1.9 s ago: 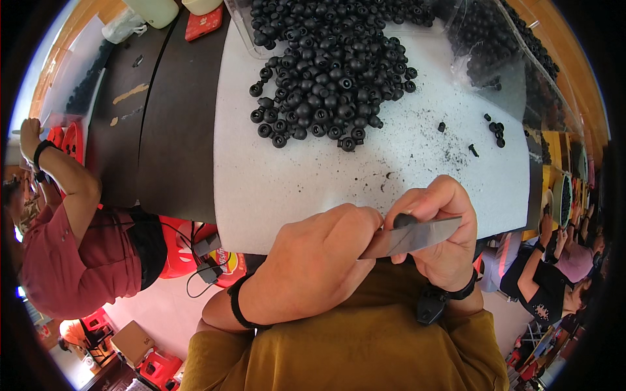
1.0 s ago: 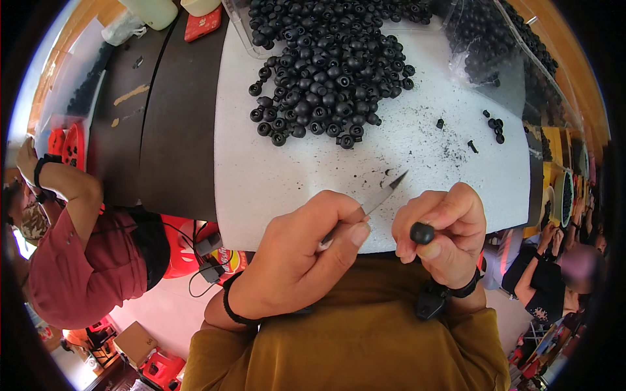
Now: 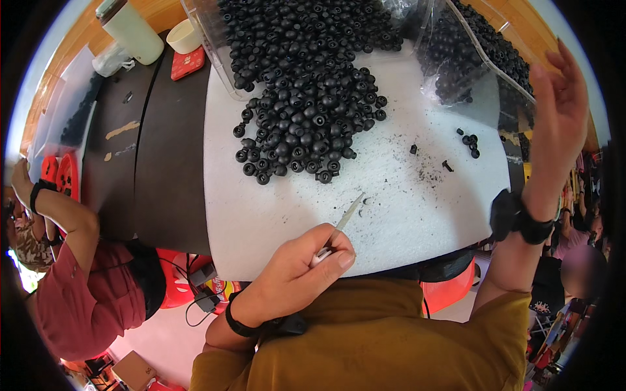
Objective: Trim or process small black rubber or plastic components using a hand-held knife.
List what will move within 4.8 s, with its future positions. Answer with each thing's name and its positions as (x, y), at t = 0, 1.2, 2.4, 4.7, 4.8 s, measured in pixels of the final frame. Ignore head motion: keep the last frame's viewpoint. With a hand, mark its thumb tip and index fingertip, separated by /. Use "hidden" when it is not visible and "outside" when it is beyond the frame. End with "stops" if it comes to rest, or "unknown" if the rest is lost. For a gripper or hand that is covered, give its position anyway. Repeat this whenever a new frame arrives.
small knife: (340, 226) (334, 213) (378, 270) (301, 217) (298, 218)
black rounded plastic part: (379, 114) (348, 222) (369, 255) hidden hidden
left hand: (353, 257)/(349, 255) (342, 248)/(341, 246) (344, 266)/(347, 259) (329, 249)/(329, 245) (325, 250)/(328, 245)
right hand: (538, 67)/(547, 47) (365, 229)/(360, 204) (396, 272)/(386, 239) (403, 168)/(401, 138) (382, 173)/(377, 148)

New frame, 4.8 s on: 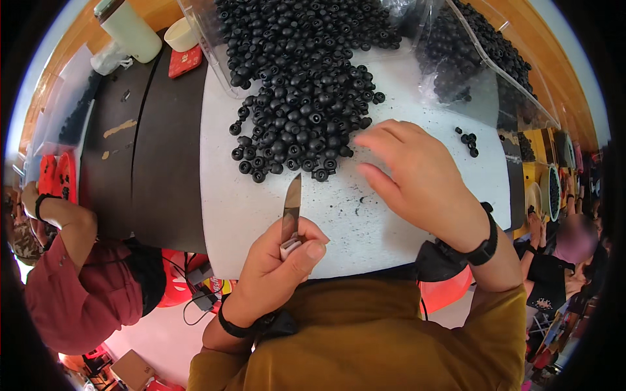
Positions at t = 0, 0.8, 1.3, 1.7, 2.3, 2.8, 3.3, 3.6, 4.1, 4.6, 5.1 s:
small knife: (291, 215) (303, 218) (317, 220) (342, 218) (373, 267) (372, 270) (344, 237) (360, 244) (349, 237) (312, 229) (318, 220)
black rounded plastic part: hidden (378, 142) (379, 172) (381, 198) (377, 246) (377, 253) (382, 272) (377, 274) (375, 267) hidden hidden
left hand: (318, 247)/(321, 242) (323, 249)/(325, 248) (332, 255)/(333, 254) (346, 253)/(347, 247) (346, 261)/(347, 253) (343, 266)/(344, 257) (325, 248)/(326, 239) (355, 286)/(353, 267) (360, 277)/(355, 266) (332, 260)/(329, 259) (332, 253)/(331, 252)
right hand: (374, 169)/(369, 144) (389, 150)/(387, 138) (385, 189)/(387, 170) (375, 218)/(386, 193) (381, 274)/(380, 234) (382, 281)/(378, 242) (379, 291)/(384, 265) (375, 290)/(378, 264) (374, 287)/(381, 260) (541, 64)/(550, 55) (378, 244)/(388, 234)

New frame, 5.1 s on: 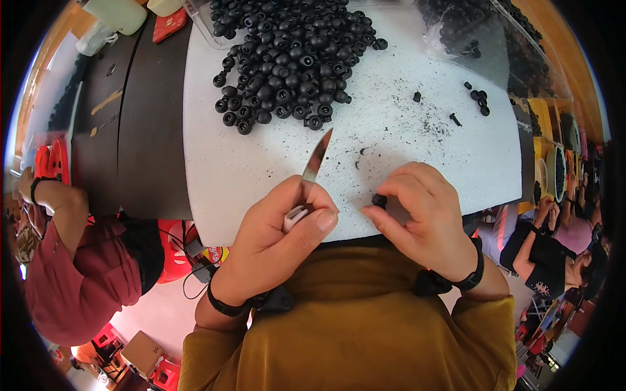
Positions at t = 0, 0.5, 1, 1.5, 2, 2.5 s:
small knife: (309, 178) (318, 191) (378, 216) (390, 237) (358, 195) (310, 177)
black rounded plastic part: (379, 200) (380, 194) (384, 209) (388, 225) (393, 332) (428, 220)
left hand: (326, 217)/(326, 216) (330, 228)/(331, 225) (364, 239)/(361, 230) (352, 241)/(363, 226) (343, 212)/(338, 201) (316, 206)/(317, 197)
right hand: (380, 207)/(391, 196) (387, 206)/(394, 195) (393, 226)/(393, 199) (394, 249)/(400, 213) (391, 349)/(399, 334) (422, 238)/(442, 204)

